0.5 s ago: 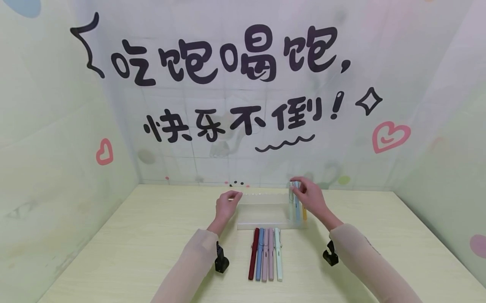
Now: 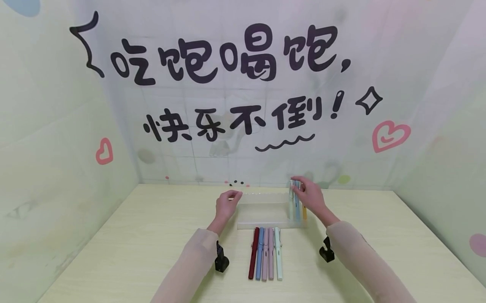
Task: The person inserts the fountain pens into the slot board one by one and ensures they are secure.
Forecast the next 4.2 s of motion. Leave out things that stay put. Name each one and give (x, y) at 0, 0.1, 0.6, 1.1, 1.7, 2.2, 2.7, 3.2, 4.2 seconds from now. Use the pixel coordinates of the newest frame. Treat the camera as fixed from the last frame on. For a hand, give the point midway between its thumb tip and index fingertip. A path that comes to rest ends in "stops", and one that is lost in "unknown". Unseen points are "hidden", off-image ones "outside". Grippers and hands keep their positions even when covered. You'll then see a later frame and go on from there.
right hand: (284, 182) (284, 182) (283, 182) (282, 182) (284, 180) (281, 195) (277, 221) (274, 232) (273, 235)

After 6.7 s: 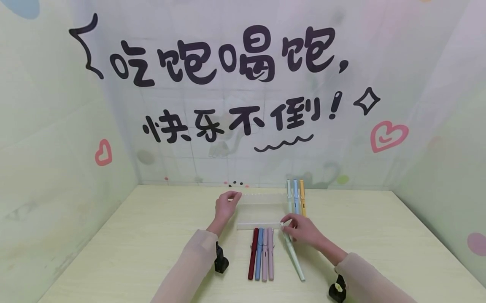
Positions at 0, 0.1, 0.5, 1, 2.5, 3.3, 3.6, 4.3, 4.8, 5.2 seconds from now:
pale mint fountain pen: (292, 252) (292, 250) (292, 236) (291, 224) (287, 200) (285, 201) stops
right hand: (275, 226) (276, 223) (278, 208) (280, 196) (281, 178) (278, 183) stops

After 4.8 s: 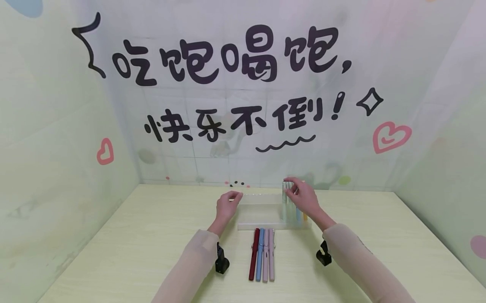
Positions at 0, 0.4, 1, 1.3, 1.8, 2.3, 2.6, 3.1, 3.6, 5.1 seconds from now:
right hand: (277, 185) (277, 185) (276, 184) (277, 184) (277, 183) (275, 189) (273, 197) (272, 208) (269, 217) (266, 235)

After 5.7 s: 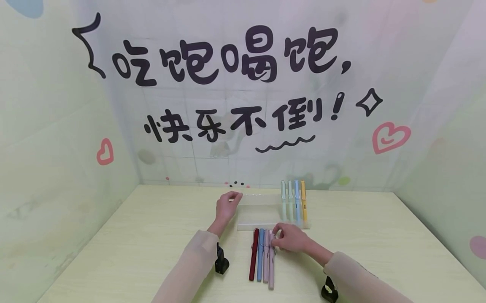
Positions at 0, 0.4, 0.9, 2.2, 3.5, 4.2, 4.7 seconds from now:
lilac fountain pen: (271, 261) (275, 263) (278, 262) (284, 254) (284, 232) (284, 211) (281, 199)
right hand: (265, 239) (265, 240) (265, 241) (268, 229) (273, 206) (275, 188) (276, 178)

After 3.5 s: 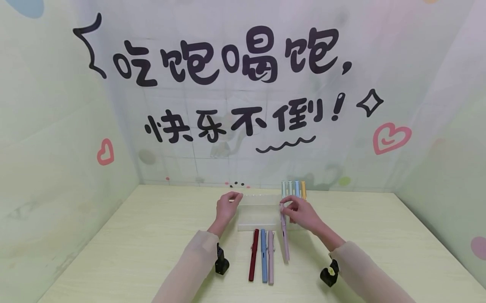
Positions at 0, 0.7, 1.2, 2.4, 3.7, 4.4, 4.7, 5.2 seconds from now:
lilac fountain pen: (285, 232) (284, 212) (282, 200) (279, 201) stops
right hand: (273, 206) (276, 189) (276, 178) (274, 184) stops

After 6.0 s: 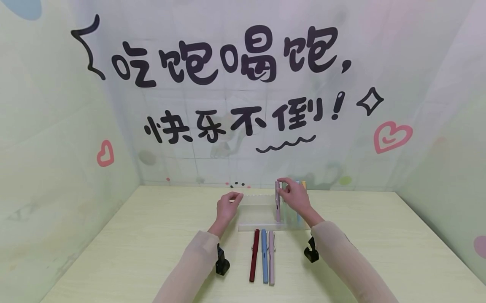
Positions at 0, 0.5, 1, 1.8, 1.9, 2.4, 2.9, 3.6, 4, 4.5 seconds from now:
pink fountain pen: (272, 258) (272, 258) (272, 258) (272, 258) (272, 258) (272, 258) (272, 258) (273, 260) (278, 261) (283, 261)
right hand: (271, 185) (272, 184) (272, 193) (274, 218) (273, 220) (270, 231) (267, 235) (264, 238) stops

